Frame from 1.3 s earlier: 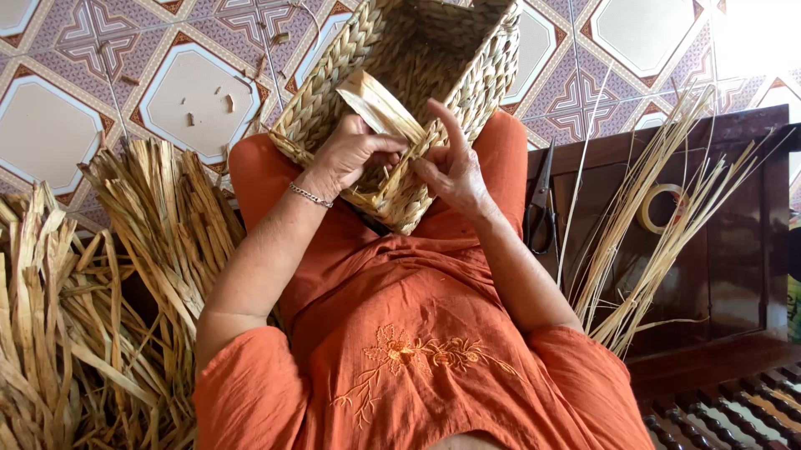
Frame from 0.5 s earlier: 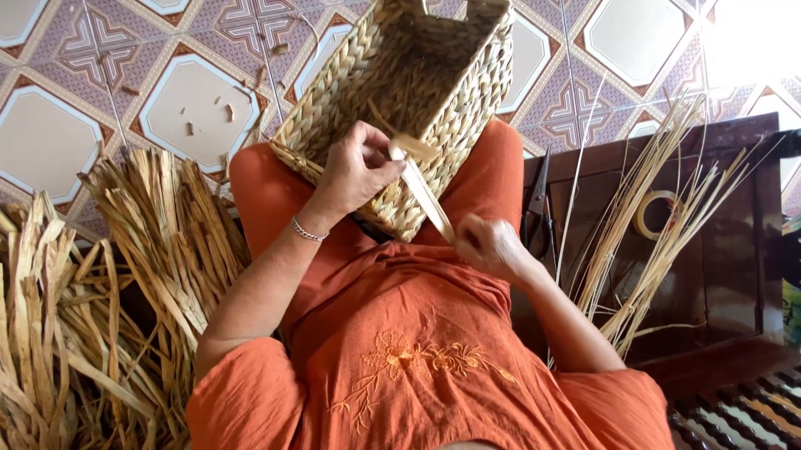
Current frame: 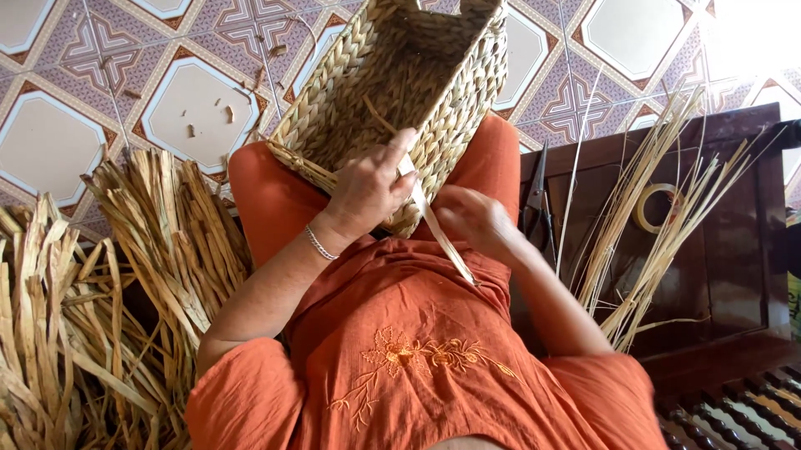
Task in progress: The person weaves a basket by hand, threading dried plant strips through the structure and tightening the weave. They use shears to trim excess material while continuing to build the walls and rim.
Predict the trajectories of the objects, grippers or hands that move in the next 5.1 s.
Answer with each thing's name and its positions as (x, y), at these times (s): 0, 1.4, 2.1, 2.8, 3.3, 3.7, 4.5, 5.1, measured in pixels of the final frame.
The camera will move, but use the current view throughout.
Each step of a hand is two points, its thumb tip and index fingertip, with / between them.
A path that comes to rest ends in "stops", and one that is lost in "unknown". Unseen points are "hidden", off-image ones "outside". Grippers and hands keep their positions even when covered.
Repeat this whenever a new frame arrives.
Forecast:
wide dried plant strip: (433, 222) (311, 99) (339, 119) (368, 113) (372, 122) (395, 130) (423, 223) (415, 224)
left hand: (407, 166)/(411, 128) (372, 125)/(381, 129) (282, 79)/(274, 81) (388, 161)/(389, 141) (395, 159)/(392, 141) (407, 179)/(391, 145) (396, 170)/(400, 137) (397, 167)/(393, 148)
right hand: (444, 212)/(437, 197) (411, 156)/(404, 139) (402, 172)/(403, 134) (403, 173)/(406, 132) (404, 177)/(415, 162) (418, 191)/(421, 192) (457, 235)/(447, 228) (410, 219)/(421, 229)

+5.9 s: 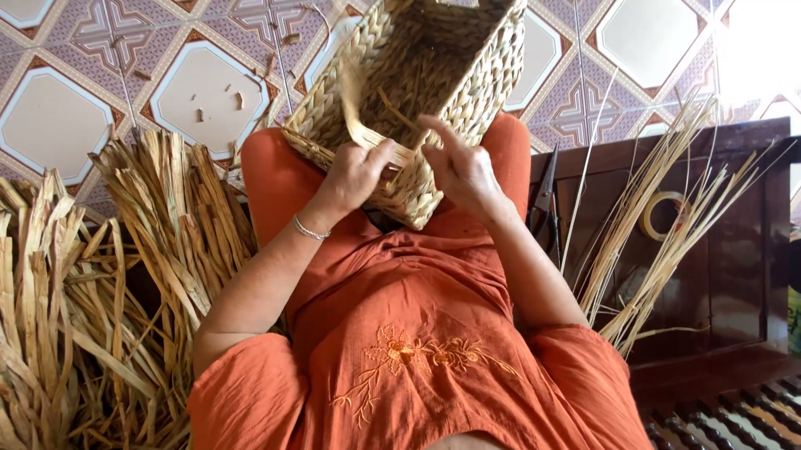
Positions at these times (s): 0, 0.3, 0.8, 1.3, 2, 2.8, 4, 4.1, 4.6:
wide dried plant strip: (359, 127) (330, 96) (346, 119) (377, 130) (379, 124) (402, 164) (424, 211) (431, 216) (432, 222)
left hand: (387, 144)/(386, 168) (354, 102)/(342, 80) (319, 87)/(314, 87) (389, 162)/(393, 138) (391, 159)/(395, 147) (401, 185)/(408, 157) (404, 169)/(389, 168) (406, 167)/(390, 165) (403, 162)/(396, 158)
right hand: (436, 142)/(426, 124) (410, 168)/(416, 125) (406, 173)/(419, 121) (407, 168)/(425, 122) (408, 175)/(418, 159) (430, 220)/(435, 214) (447, 253)/(449, 263) (454, 269)/(459, 282) (453, 284)/(456, 291)

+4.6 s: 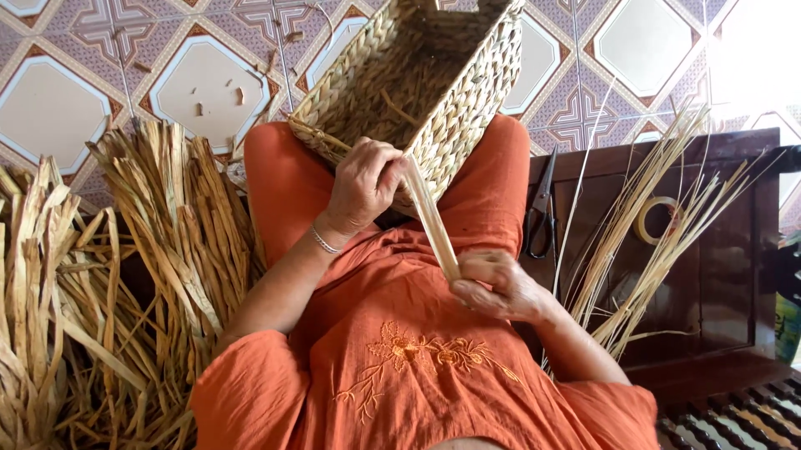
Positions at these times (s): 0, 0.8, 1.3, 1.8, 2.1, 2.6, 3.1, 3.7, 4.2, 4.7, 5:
wide dried plant strip: (432, 221) (347, 108) (361, 111) (394, 134) (398, 136) (402, 136) (409, 136) (416, 130) (419, 140) (445, 198) (444, 199)
left hand: (404, 161)/(397, 157) (347, 93)/(329, 82) (342, 71)/(332, 65) (401, 157)/(404, 132) (407, 161)/(413, 139) (409, 155)/(423, 126) (413, 158)/(421, 127) (408, 149)/(419, 113) (416, 169)/(416, 89) (420, 157)/(416, 138) (423, 157)/(414, 140)
right hand: (452, 284)/(454, 291) (414, 177)/(421, 155) (403, 190)/(414, 162) (403, 190)/(415, 169) (403, 190)/(416, 168) (417, 167)/(428, 164) (428, 162)/(430, 161) (425, 159)/(432, 164) (455, 163)/(455, 171) (477, 251)/(483, 252) (441, 181)/(432, 192)

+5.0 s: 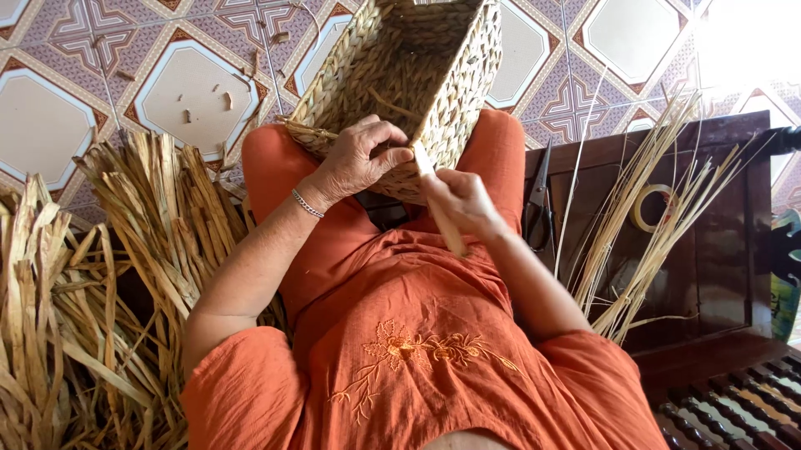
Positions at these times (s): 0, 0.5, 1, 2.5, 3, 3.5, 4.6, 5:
woven rectangular basket: (403, 87) (407, 86) (407, 78) (422, 123) (416, 119) (410, 120) (410, 117) (414, 111)
wide dried plant strip: (437, 200) (422, 179) (347, 132) (458, 121) (482, 99) (482, 103) (493, 142) (476, 186)
left hand: (414, 159)/(404, 142) (415, 156)/(397, 148) (399, 130)/(401, 124) (414, 106)/(425, 96) (474, 113)/(474, 109) (482, 134)/(495, 98) (483, 145)/(478, 116) (487, 149)/(490, 132)
right hand: (433, 182)/(426, 193) (417, 193)/(432, 212) (415, 176)/(444, 129) (497, 146)/(514, 133) (494, 149)/(510, 134) (493, 150)/(517, 143) (499, 191)/(503, 195) (466, 244)/(474, 243)

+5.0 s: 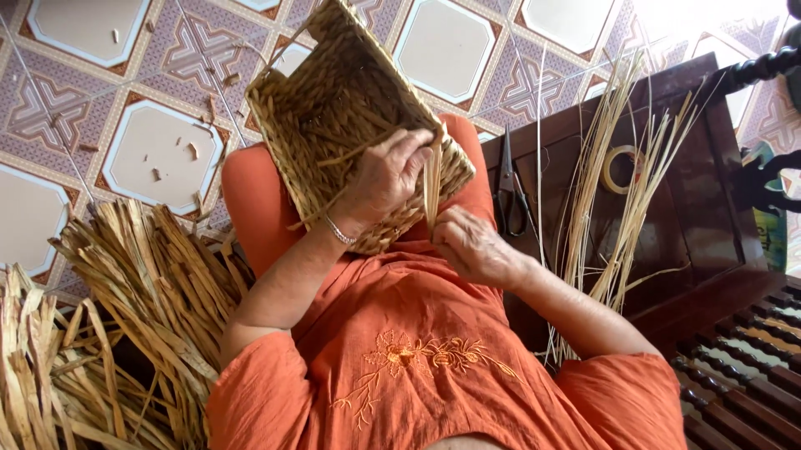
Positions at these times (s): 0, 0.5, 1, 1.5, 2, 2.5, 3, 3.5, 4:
wide dried plant strip: (432, 185) (434, 173) (433, 178) (393, 125) (414, 140) (416, 138) (422, 137) (421, 136) (423, 147)
left hand: (432, 149)/(431, 132) (431, 148)/(421, 155) (423, 150)/(423, 145) (401, 137)/(387, 161) (369, 141)/(390, 114) (405, 137)/(407, 127) (422, 158)/(428, 133) (423, 151)/(433, 130) (415, 167)/(412, 136)
right hand: (437, 242)/(444, 239) (426, 185)/(434, 203) (425, 207)/(442, 225) (439, 152)/(449, 116) (430, 168)/(449, 119) (429, 170)/(452, 120) (432, 166)/(460, 132) (427, 172)/(438, 161) (428, 174)/(441, 173)

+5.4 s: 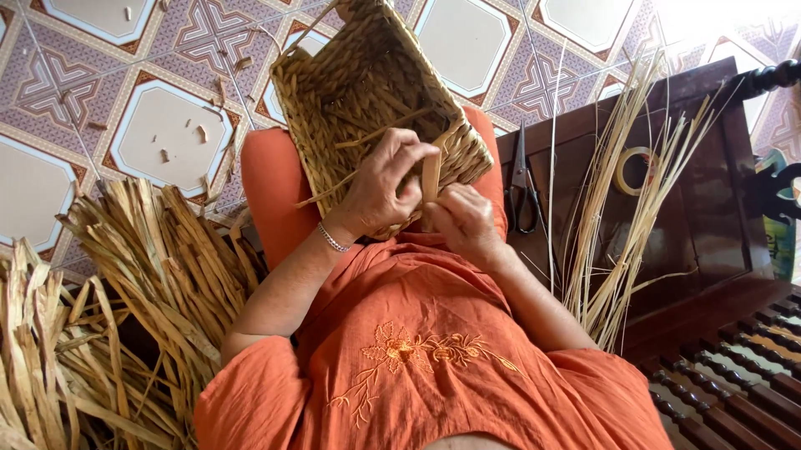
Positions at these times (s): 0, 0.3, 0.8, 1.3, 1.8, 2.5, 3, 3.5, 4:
woven rectangular basket: (376, 115) (373, 114) (370, 113) (365, 118) stops
wide dried plant strip: (431, 177) (417, 182) (417, 183) (389, 144) (413, 157) (409, 181) (402, 153) (379, 167) (391, 177)
left hand: (414, 167)/(430, 143) (422, 173)/(425, 161) (426, 183)/(427, 169) (393, 131)/(391, 118) (420, 177)/(421, 140) (410, 161)/(419, 144) (395, 182)/(395, 161) (380, 161)/(380, 165) (400, 168)/(398, 175)
right hand: (430, 205)/(437, 218) (463, 151)/(463, 143) (437, 139)/(446, 130) (425, 144)/(436, 134) (426, 142)/(443, 136) (433, 137)/(434, 128) (418, 145)/(410, 132) (398, 160)/(411, 154) (404, 153)/(416, 149)

